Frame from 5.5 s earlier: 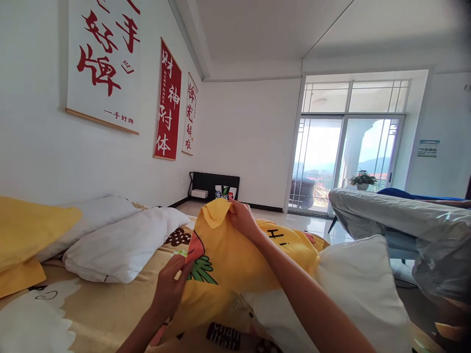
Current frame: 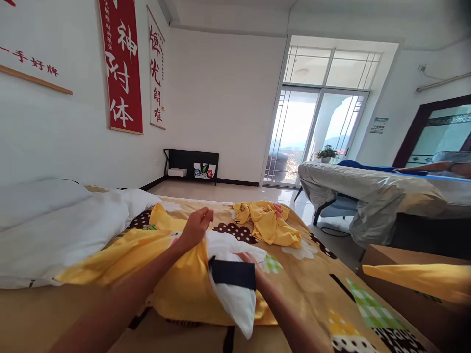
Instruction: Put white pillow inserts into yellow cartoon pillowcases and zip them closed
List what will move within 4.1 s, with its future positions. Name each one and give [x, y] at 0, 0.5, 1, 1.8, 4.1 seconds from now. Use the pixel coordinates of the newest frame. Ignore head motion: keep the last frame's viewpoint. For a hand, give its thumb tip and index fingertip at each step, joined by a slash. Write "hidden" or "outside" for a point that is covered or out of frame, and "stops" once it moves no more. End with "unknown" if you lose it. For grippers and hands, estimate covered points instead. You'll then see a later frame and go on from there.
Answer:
yellow cartoon pillowcase: [173, 275] [154, 293] [119, 281] [204, 201] [243, 272]
white pillow insert with navy stripe: [234, 275] [223, 283] [204, 327] [194, 285] [235, 340]
left hand: [215, 218]/[212, 230] [195, 226]/[186, 239] [180, 270]/[182, 262] [216, 306]/[223, 271] [190, 242]/[177, 249]
right hand: [232, 264]/[229, 258] [244, 257]/[242, 259] [218, 287]/[218, 264] [201, 265]/[171, 258] [343, 316]/[344, 322]

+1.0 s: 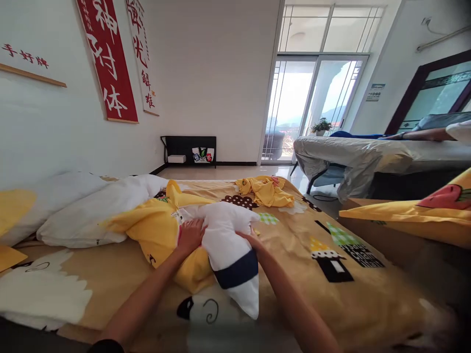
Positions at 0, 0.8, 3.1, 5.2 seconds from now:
yellow cartoon pillowcase: [163, 237] [220, 172] [251, 221] [239, 196]
white pillow insert with navy stripe: [230, 250] [226, 212] [250, 255] [251, 222]
left hand: [206, 227]/[205, 223] [235, 241]/[237, 221] [211, 205]/[202, 211] [243, 200]/[244, 209]
right hand: [235, 231]/[233, 221] [224, 213]/[204, 210] [320, 238]/[321, 242] [246, 206]/[253, 213]

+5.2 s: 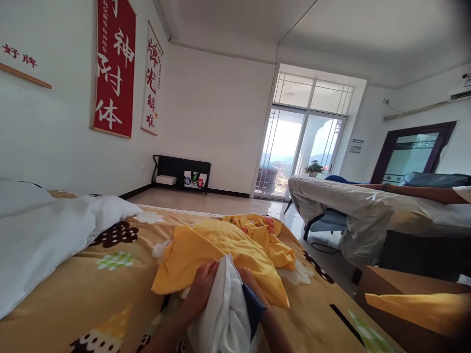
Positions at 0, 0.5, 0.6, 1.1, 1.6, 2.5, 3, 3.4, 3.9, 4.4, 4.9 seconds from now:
yellow cartoon pillowcase: [219, 250] [219, 250] [219, 250] [219, 250] [228, 245] [231, 240] [234, 257] [230, 262] [232, 262] [236, 250] [232, 250]
white pillow insert with navy stripe: [227, 309] [217, 339] [216, 340] [221, 303] [210, 299] [232, 294] [224, 315] [210, 334] [207, 335] [232, 308] [223, 313]
left hand: [219, 261]/[220, 275] [230, 280]/[225, 270] [224, 278]/[223, 283] [210, 256]/[207, 269] [193, 249]/[194, 254] [206, 275]/[211, 254] [204, 269]/[208, 268] [196, 297]/[208, 268] [192, 257]/[189, 257] [197, 261]/[200, 261] [202, 258]/[197, 267]
right hand: [224, 270]/[234, 286] [221, 285]/[224, 299] [217, 287]/[221, 302] outside/[183, 299] [218, 296]/[209, 273] [253, 279]/[243, 263] [227, 318]/[209, 301] outside/[175, 350] [201, 321]/[184, 300] [247, 272]/[235, 259] [233, 281]/[221, 264]

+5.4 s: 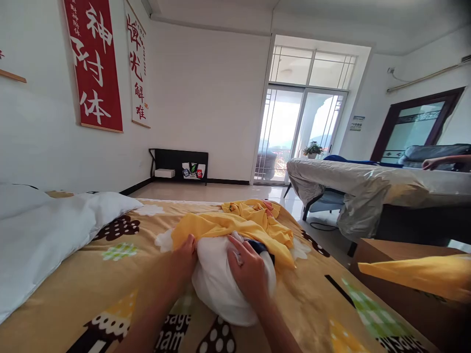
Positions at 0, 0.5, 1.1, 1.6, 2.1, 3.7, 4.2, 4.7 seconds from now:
yellow cartoon pillowcase: [232, 228] [229, 229] [218, 235] [220, 236] [223, 230] [208, 241] [145, 203] [146, 216]
white pillow insert with navy stripe: [230, 277] [228, 279] [241, 286] [243, 280] [221, 282] [203, 301] [181, 282] [158, 263]
left hand: [196, 246]/[196, 249] [199, 248]/[201, 251] [218, 273]/[218, 280] [217, 275]/[221, 269] [197, 253]/[197, 254] [202, 261]/[210, 260] [131, 237]/[136, 242] [97, 230]/[96, 240]
right hand: [231, 250]/[227, 234] [219, 299]/[205, 263] [232, 268]/[221, 264] [218, 273]/[206, 259] [244, 273]/[245, 262] [218, 277]/[211, 265] unknown

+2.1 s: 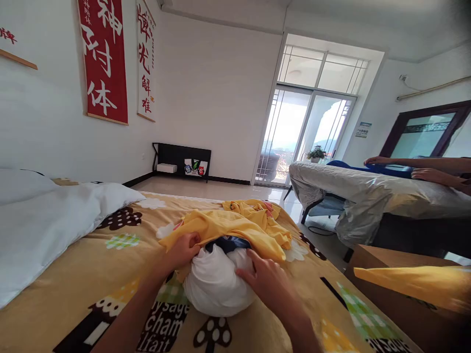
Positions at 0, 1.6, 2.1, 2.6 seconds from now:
yellow cartoon pillowcase: [224, 227] [210, 237] [153, 196] [152, 208]
white pillow insert with navy stripe: [221, 277] [201, 293] [181, 274] [160, 254]
left hand: [198, 247]/[198, 249] [203, 255]/[211, 255] [139, 228]/[143, 233] [106, 219]/[105, 228]
right hand: [243, 270]/[245, 259] [216, 272]/[210, 260] unknown

